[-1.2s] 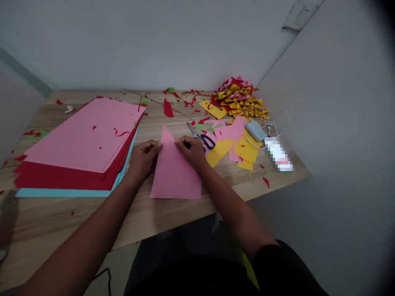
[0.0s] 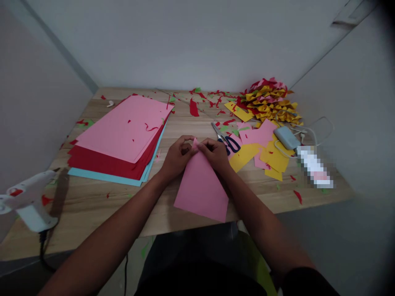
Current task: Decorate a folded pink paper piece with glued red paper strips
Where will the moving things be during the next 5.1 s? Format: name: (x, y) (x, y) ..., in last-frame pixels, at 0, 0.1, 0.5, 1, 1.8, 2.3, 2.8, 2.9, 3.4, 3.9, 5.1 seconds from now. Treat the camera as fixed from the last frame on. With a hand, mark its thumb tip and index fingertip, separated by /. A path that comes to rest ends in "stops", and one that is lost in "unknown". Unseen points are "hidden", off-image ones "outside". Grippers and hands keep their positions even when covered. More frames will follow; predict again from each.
folded pink paper: (201, 186) (200, 183) (193, 171) (196, 205) (191, 181) (195, 184) (197, 183) (196, 179) stops
left hand: (199, 150)/(196, 141) (196, 147)/(192, 137) (180, 137)/(173, 133) (190, 167)/(191, 160) (178, 199)/(186, 193) (186, 204)/(192, 200) (184, 200)/(189, 198) (183, 195)/(185, 195) (182, 183)/(177, 187) (182, 184)/(177, 188) (188, 194)/(190, 186)
right hand: (197, 144)/(201, 151) (196, 145)/(201, 153) (221, 175)/(225, 183) (210, 227)/(206, 199) (239, 242)/(242, 236) (272, 230)/(272, 236) (215, 203)/(213, 203) (216, 197)/(216, 194) (217, 182)/(217, 169) (218, 184)/(215, 170) (216, 184)/(214, 168)

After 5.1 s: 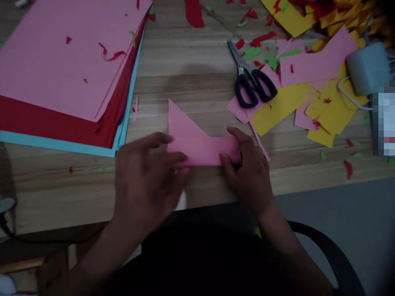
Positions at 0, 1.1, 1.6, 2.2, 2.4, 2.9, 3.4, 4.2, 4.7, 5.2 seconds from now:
folded pink paper: (194, 144) (194, 146) (194, 144) (194, 147) (194, 148) (196, 150) (195, 150) (197, 154) stops
left hand: (185, 167)/(187, 158) (209, 186)/(214, 169) (209, 186)/(219, 166) (191, 203)/(192, 177) (159, 194)/(164, 185) (187, 174)/(195, 168) (182, 188)/(197, 175) (187, 180)/(196, 169) (184, 178)/(192, 167) (189, 173)/(192, 166)
right hand: (228, 153)/(228, 129) (228, 154)/(229, 126) (247, 159)/(255, 133) (213, 196)/(216, 167) (214, 193)/(214, 167) (216, 188)/(211, 172) (210, 186)/(199, 173) (205, 188)/(201, 167) (223, 172)/(219, 160) (205, 172)/(205, 161)

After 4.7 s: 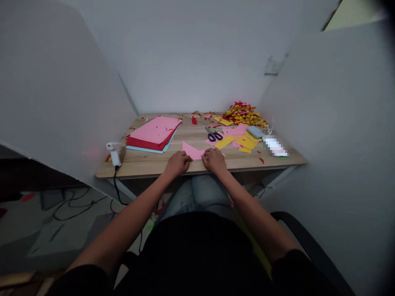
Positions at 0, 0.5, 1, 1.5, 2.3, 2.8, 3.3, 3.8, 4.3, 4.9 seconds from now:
left hand: (188, 162)/(192, 161) (190, 160)/(192, 160) (193, 161)/(191, 159) (192, 162)/(190, 158) (185, 159)/(190, 154) (185, 160)/(186, 144) (184, 160)/(187, 145) (185, 161)/(187, 144) (183, 161)/(188, 144) (189, 157)/(188, 153)
right hand: (204, 158)/(203, 158) (197, 161)/(198, 159) (197, 161)/(197, 157) (197, 159)/(198, 155) (200, 154)/(201, 150) (211, 144)/(211, 142) (212, 143)/(210, 143) (211, 145)/(211, 144) (209, 148)/(209, 144) (199, 156)/(199, 152)

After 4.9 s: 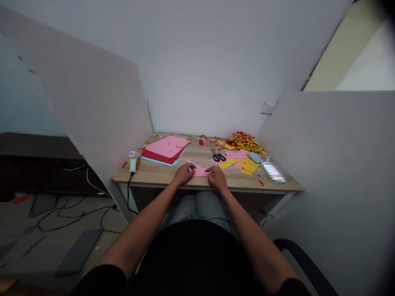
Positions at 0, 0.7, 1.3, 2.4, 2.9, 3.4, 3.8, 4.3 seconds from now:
left hand: (196, 171)/(195, 168) (193, 175)/(196, 175) (195, 185)/(199, 179) (193, 163)/(192, 165) (197, 159)/(198, 159) (194, 178)/(198, 172) (193, 179)/(198, 172) (189, 177)/(197, 171)
right hand: (205, 171)/(205, 168) (211, 171)/(208, 171) (214, 189)/(209, 184) (205, 168)/(205, 170) (200, 172)/(203, 175) (203, 175)/(201, 171) (209, 179)/(207, 176) (209, 184)/(206, 178)

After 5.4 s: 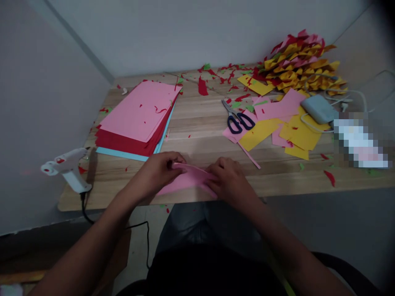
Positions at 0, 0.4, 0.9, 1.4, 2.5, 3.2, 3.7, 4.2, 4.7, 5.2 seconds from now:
folded pink paper: (188, 178) (202, 155) (199, 152) (199, 162) (202, 155) (203, 162) (201, 157) (201, 157) stops
left hand: (184, 169)/(184, 168) (177, 160)/(185, 155) (187, 161)/(193, 158) (187, 172)/(191, 166) (190, 165)/(185, 168) (184, 175)/(187, 175) (189, 167)/(184, 170) (191, 171)/(195, 161) (198, 191)/(197, 172) (217, 200)/(215, 175)
right hand: (209, 177)/(207, 174) (214, 173)/(213, 168) (206, 166)/(207, 156) (211, 176)/(207, 177) (221, 161)/(228, 165) (221, 174)/(218, 177) (218, 167)/(222, 175) (218, 168)/(221, 175) (217, 168)/(220, 173) (225, 168)/(230, 174)

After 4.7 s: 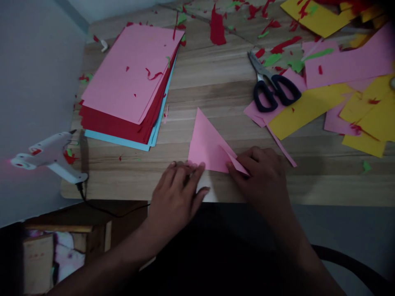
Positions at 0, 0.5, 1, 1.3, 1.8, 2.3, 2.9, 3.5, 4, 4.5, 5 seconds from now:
folded pink paper: (209, 149) (210, 151) (214, 149) (214, 155) (213, 221) (216, 199) (216, 148) (214, 149) (218, 162) (180, 217) (197, 158)
left hand: (205, 190)/(205, 166) (229, 202)/(228, 171) (215, 197)/(215, 170) (196, 198)/(196, 175) (205, 225)/(199, 204) (206, 186)/(200, 152) (200, 141)/(194, 126) (201, 145)/(195, 126) (203, 158)/(200, 145) (203, 193)/(202, 180) (178, 136)/(169, 133)
right hand: (232, 162)/(234, 168) (242, 163)/(247, 170) (233, 199)/(239, 174) (234, 199)/(240, 176) (233, 228)/(234, 225) (223, 192)/(226, 188) (224, 139)/(229, 127) (227, 137)/(232, 124) (218, 145)/(219, 131) (212, 154)/(214, 141) (212, 152)/(215, 140)

